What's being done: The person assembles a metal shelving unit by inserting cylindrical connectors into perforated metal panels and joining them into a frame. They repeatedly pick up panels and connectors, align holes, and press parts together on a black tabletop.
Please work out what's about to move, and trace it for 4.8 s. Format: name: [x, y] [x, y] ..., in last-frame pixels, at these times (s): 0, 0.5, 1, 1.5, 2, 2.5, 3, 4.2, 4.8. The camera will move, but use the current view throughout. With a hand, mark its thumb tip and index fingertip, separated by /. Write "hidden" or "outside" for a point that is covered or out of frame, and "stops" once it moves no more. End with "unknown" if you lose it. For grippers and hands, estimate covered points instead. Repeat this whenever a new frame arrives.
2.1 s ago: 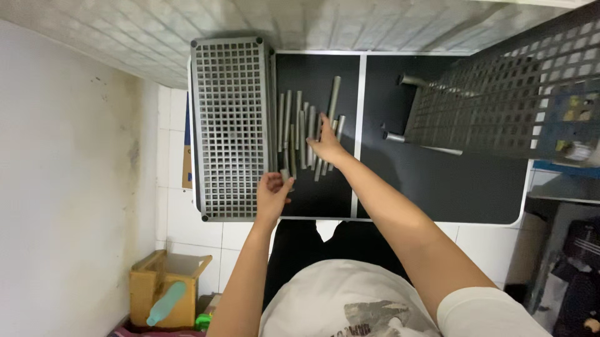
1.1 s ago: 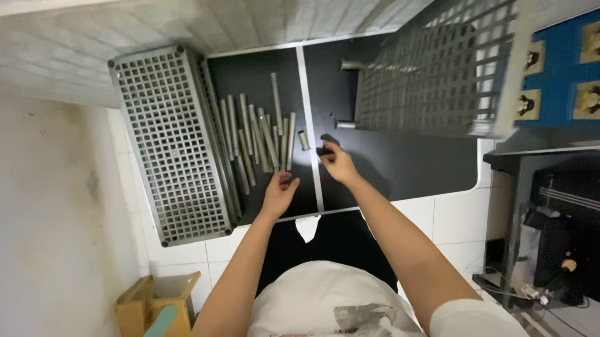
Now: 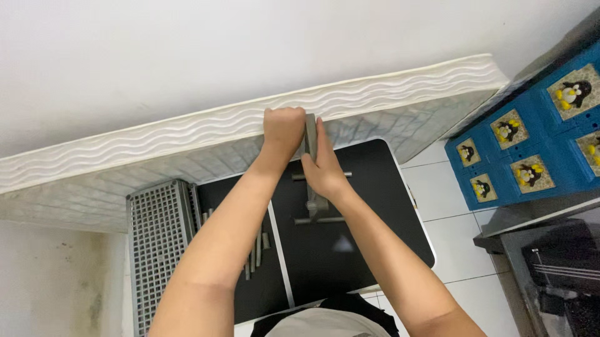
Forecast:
gray perforated shelf panel: [312, 159] [317, 163] [314, 163] [318, 164] [338, 159] [338, 159] [338, 159] [351, 150] [361, 164]
short gray connector tube: hidden hidden hidden [257, 170] [254, 239] [280, 230] [279, 222] stops
short gray connector tube: [302, 221] [302, 221] [302, 221] [302, 221] [302, 221] [302, 221] [302, 221] [325, 239] hidden
short gray connector tube: [298, 177] [298, 177] [298, 177] [298, 177] [298, 177] [298, 177] [298, 177] [321, 206] hidden
long gray tube: [331, 219] [331, 219] [331, 219] [331, 219] [331, 219] [331, 219] [331, 219] [353, 241] [377, 248]
long gray tube: [341, 174] [341, 174] [341, 174] [341, 174] [341, 174] [341, 174] [341, 174] [358, 214] [372, 242]
left hand: [297, 119]/[297, 121] [296, 124]/[296, 122] [277, 128]/[276, 125] [265, 174]/[263, 166] [274, 239]/[272, 233] [267, 270]/[255, 260] [279, 272]/[269, 261] [323, 246]/[320, 234] [364, 271]/[344, 248]
right hand: [307, 155]/[322, 119] [310, 157]/[331, 120] [309, 151]/[321, 114] [317, 148]/[323, 130] [273, 249]/[270, 233] [289, 240]/[298, 237] [317, 231]/[320, 229] [346, 245]/[358, 246] [374, 246]/[388, 263]

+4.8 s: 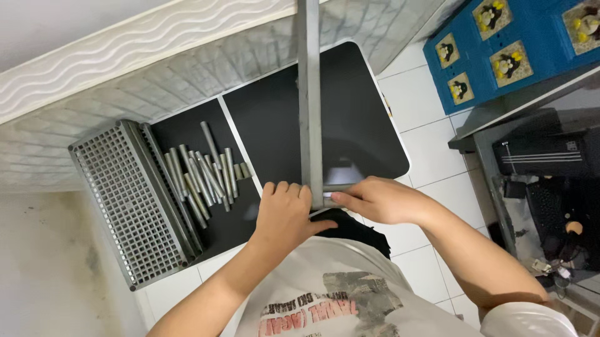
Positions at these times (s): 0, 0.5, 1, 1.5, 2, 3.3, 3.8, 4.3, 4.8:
gray perforated shelf panel: [309, 103] [316, 139] [299, 136] [306, 133] [306, 127] [301, 128] [314, 123] [311, 129] [309, 128]
short gray connector tube: hidden hidden [277, 217] [282, 216] [285, 217] [271, 211] [293, 217] [302, 220] [301, 224]
long gray tube: [339, 197] [349, 235] [333, 181] [360, 182] [359, 186] [367, 183] [345, 166] [335, 178] [326, 187]
long gray tube: [337, 187] [358, 251] [331, 216] [335, 214] [336, 212] [316, 214] [344, 211] [341, 212] hidden
left hand: [327, 222]/[304, 201] [336, 244]/[298, 231] [311, 186]/[309, 143] [314, 188]/[315, 152] [314, 191]/[311, 164] [303, 192]/[307, 159] [310, 194]/[321, 161] [307, 194]/[306, 177] [304, 202]/[304, 191]
right hand: [335, 197]/[353, 211] [352, 229]/[363, 236] [321, 181]/[333, 184] [324, 182]/[341, 180] [322, 185]/[342, 183] [360, 175]/[374, 195] [324, 193]/[328, 160] [317, 199]/[318, 161] [316, 205]/[318, 170]

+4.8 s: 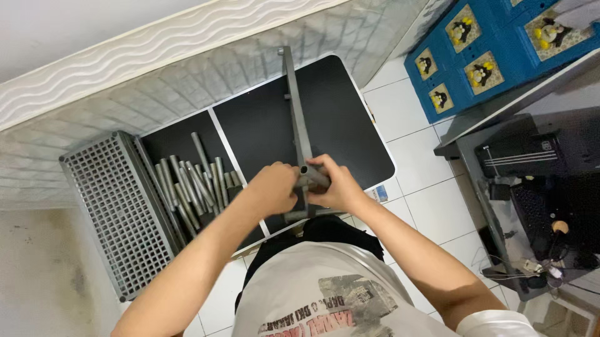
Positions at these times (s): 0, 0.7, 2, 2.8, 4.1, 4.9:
gray perforated shelf panel: [297, 122] [291, 121] [292, 126] [300, 120] [302, 103] [278, 77]
short gray connector tube: hidden hidden [254, 199] hidden [237, 196] [237, 196]
short gray connector tube: [294, 216] [290, 213] [279, 198] hidden hidden hidden
long gray tube: [315, 176] [298, 184] [279, 187] [217, 178] [217, 178] hidden
long gray tube: hidden hidden hidden hidden [322, 194] [315, 120]
left hand: [296, 193]/[296, 184] [285, 194]/[287, 190] [262, 202]/[247, 197] [268, 236]/[261, 231] [337, 139]/[310, 115] [299, 134]/[290, 88]
right hand: [307, 194]/[307, 161] [297, 200]/[291, 174] [290, 206]/[287, 184] [237, 183]/[236, 165] [331, 199]/[323, 193] [308, 129]/[325, 125]

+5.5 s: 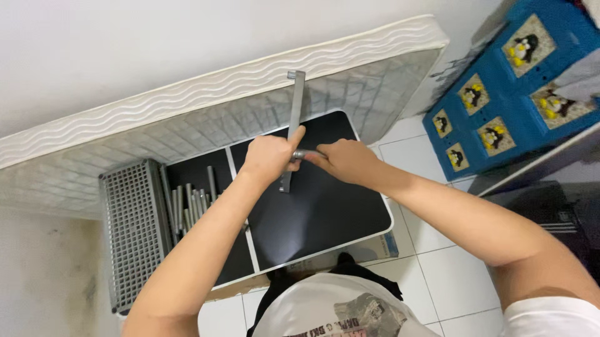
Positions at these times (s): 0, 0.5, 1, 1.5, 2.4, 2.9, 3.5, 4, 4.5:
gray perforated shelf panel: [295, 122] [293, 125] [265, 123] [271, 132] [280, 137] [292, 136] [327, 170] [345, 183] [337, 183]
short gray connector tube: hidden hidden hidden hidden hidden [240, 177] [229, 218] [230, 221] [240, 216]
long gray tube: [319, 156] [315, 159] [315, 152] [292, 161] [298, 176] [308, 168] [281, 193] [292, 214] [295, 200]
left hand: [295, 164]/[302, 129] [293, 166]/[301, 130] [275, 167]/[264, 126] [263, 177]/[256, 138] [266, 181]/[262, 179] [238, 183]/[233, 182] [237, 215]/[229, 213] [236, 221]/[220, 213] [249, 225]/[228, 217]
right hand: [310, 157]/[327, 161] [307, 161]/[325, 164] [304, 182]/[319, 166] [270, 181]/[279, 162] [273, 184]/[280, 175] [284, 179]/[291, 160] [288, 203]/[285, 187] [299, 223]/[294, 211] [296, 209]/[300, 204]

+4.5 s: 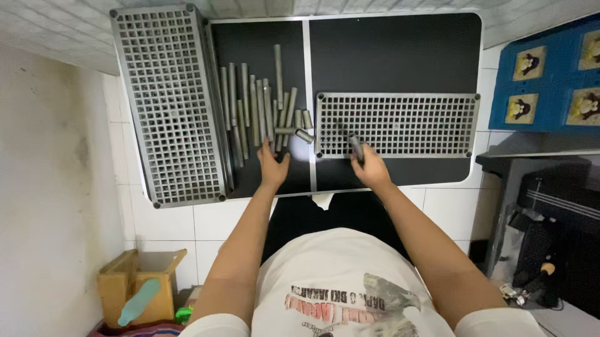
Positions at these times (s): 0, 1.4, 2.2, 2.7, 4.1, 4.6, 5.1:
gray perforated shelf panel: [396, 125] [396, 125] [396, 125] [396, 125] [383, 106] [389, 111] [374, 84]
short gray connector tube: [305, 136] [305, 136] [281, 133] [284, 142] [446, 111] [581, 108] [512, 141]
short gray connector tube: [284, 131] [284, 131] [263, 152] [265, 158] stops
long gray tube: [357, 150] [278, 72] stops
left hand: [287, 154]/[264, 136] [296, 172]/[287, 169] [266, 155]/[263, 163] [290, 146]/[287, 152] [376, 140]/[366, 107] [499, 202]/[532, 174] [450, 157]/[433, 104]
right hand: [353, 159]/[358, 154] [306, 117]/[309, 118] [282, 141]/[290, 131] [289, 154]/[293, 141] [461, 118]/[454, 114] outside/[567, 99] [540, 166]/[501, 146]

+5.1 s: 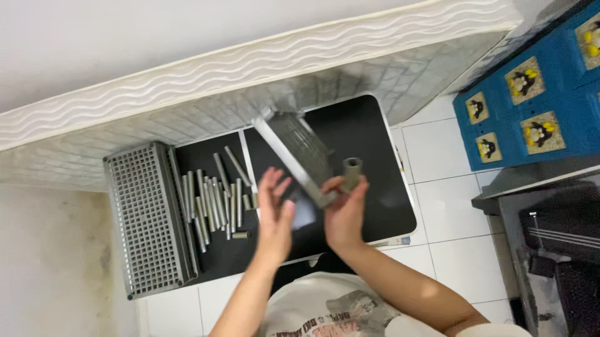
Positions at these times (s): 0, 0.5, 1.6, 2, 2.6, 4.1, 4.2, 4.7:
gray perforated shelf panel: [298, 154] [294, 159] [311, 156] [311, 155] [311, 152] [316, 150] [315, 147] [323, 147]
short gray connector tube: [352, 173] [311, 164] [351, 198] [343, 201] [343, 193] [343, 193] [343, 188] hidden
left hand: [292, 199]/[265, 169] [286, 211]/[277, 179] [321, 215]/[330, 190] [323, 215]/[332, 189] [324, 213]/[328, 171] [337, 209]/[334, 168] [338, 206]/[332, 166] [347, 186]/[343, 140]
right hand: [368, 186]/[340, 180] [326, 162]/[293, 173] [358, 208]/[363, 189] [352, 210]/[354, 191] [352, 200]/[350, 184] [343, 189]/[347, 185] [342, 184]/[345, 179] [353, 162]/[354, 156]

